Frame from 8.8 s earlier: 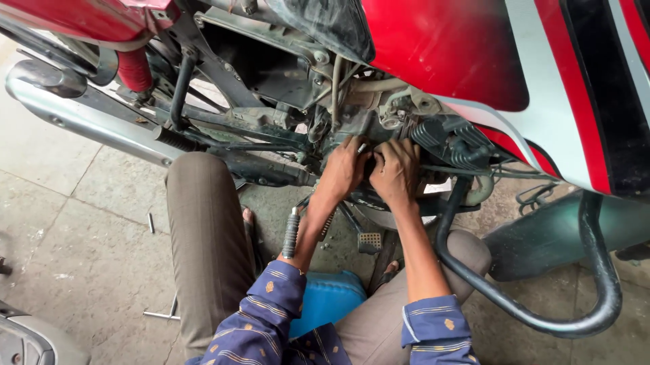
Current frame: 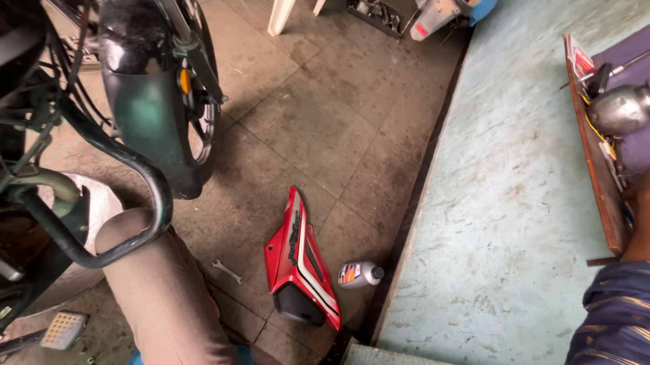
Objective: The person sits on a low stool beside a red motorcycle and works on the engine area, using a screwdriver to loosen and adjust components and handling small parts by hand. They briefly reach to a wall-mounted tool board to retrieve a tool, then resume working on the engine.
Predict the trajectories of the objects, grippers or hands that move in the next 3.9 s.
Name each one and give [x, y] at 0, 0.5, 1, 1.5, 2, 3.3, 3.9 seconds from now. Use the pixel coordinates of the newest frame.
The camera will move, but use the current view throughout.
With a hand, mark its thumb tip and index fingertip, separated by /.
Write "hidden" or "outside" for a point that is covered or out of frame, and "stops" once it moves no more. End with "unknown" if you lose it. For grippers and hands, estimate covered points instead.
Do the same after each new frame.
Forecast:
thin flat metal tool: hidden hidden [533, 169] [229, 263] outside outside hidden

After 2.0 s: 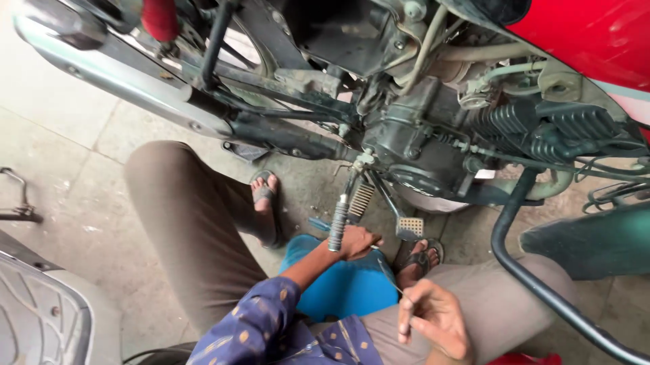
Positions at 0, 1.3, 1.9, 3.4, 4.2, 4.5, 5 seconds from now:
thin flat metal tool: [391, 279] [424, 139] hidden hidden [397, 136] [400, 138] [404, 139]
left hand: [376, 245]/[370, 243] [424, 145]/[422, 138] [425, 143]/[417, 146] [396, 143]/[395, 140] [393, 144]/[395, 142] [396, 141]/[398, 142] [401, 145]/[401, 140]
right hand: [419, 322]/[411, 303] [415, 187]/[410, 173] [407, 189]/[407, 172] [409, 131]/[409, 119] [413, 136]/[412, 126] stops

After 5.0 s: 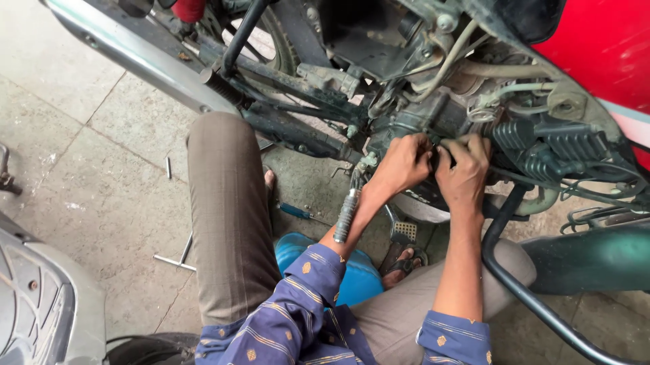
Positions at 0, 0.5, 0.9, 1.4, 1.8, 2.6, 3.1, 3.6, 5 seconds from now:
left hand: [428, 155]/[427, 151] [430, 155]/[429, 153] [427, 159]/[417, 141] [437, 150]/[443, 129] [435, 152]/[442, 136] stops
right hand: [442, 149]/[446, 140] [443, 146]/[447, 139] [445, 148]/[446, 140] [447, 145]/[451, 144] [442, 147]/[449, 150] [443, 146]/[454, 157] [443, 150]/[447, 151] stops

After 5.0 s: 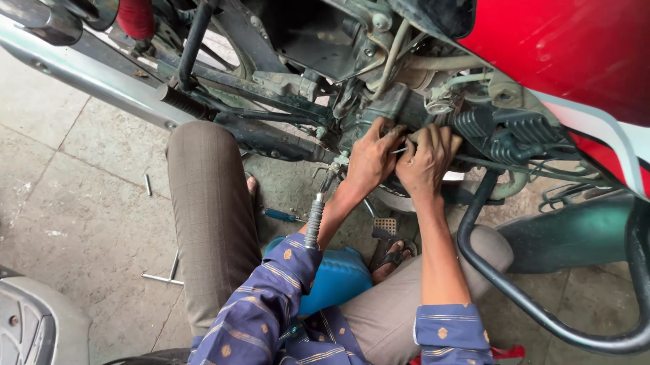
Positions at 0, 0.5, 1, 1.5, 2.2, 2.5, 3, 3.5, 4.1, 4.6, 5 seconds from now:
thin flat metal tool: [399, 151] [402, 148] [403, 139] [407, 133] [404, 134] [404, 140] [404, 139] [378, 187] [353, 233] [340, 219] [339, 220]
left hand: [401, 141]/[405, 126] [396, 143]/[402, 127] [399, 147]/[402, 131] [401, 145]/[405, 127] [402, 144]/[404, 129] [404, 143]/[408, 128] [403, 141]/[409, 127] [391, 156]/[393, 130] [349, 228]/[345, 228] [338, 224]/[331, 217] [344, 234]/[336, 221]
right hand: [406, 137]/[415, 142] [405, 139]/[413, 141] [412, 149]/[417, 144] [414, 148]/[417, 144] [408, 142]/[420, 149] [409, 141]/[419, 148] [412, 137]/[422, 143] [439, 161]/[438, 152] [347, 250]/[345, 232] [398, 190]/[400, 179] [422, 176]/[433, 149]

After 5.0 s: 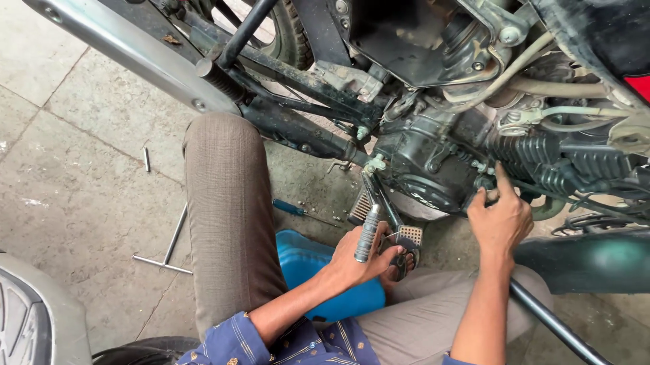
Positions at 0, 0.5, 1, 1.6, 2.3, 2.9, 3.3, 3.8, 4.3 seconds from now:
thin flat metal tool: [392, 235] [392, 236] [395, 239] [394, 243] [393, 246] [395, 246] stops
left hand: [400, 252]/[387, 236] [401, 250]/[391, 222] [403, 252]/[390, 235] [406, 256]/[393, 246] [404, 258]/[394, 250] stops
right hand: [483, 192]/[499, 165] [486, 185]/[500, 159] [500, 173]/[500, 164] [473, 179]/[475, 158] [468, 187]/[477, 154] [504, 191]/[510, 169] [493, 190]/[505, 158] [483, 191]/[500, 156] [476, 189]/[498, 154]

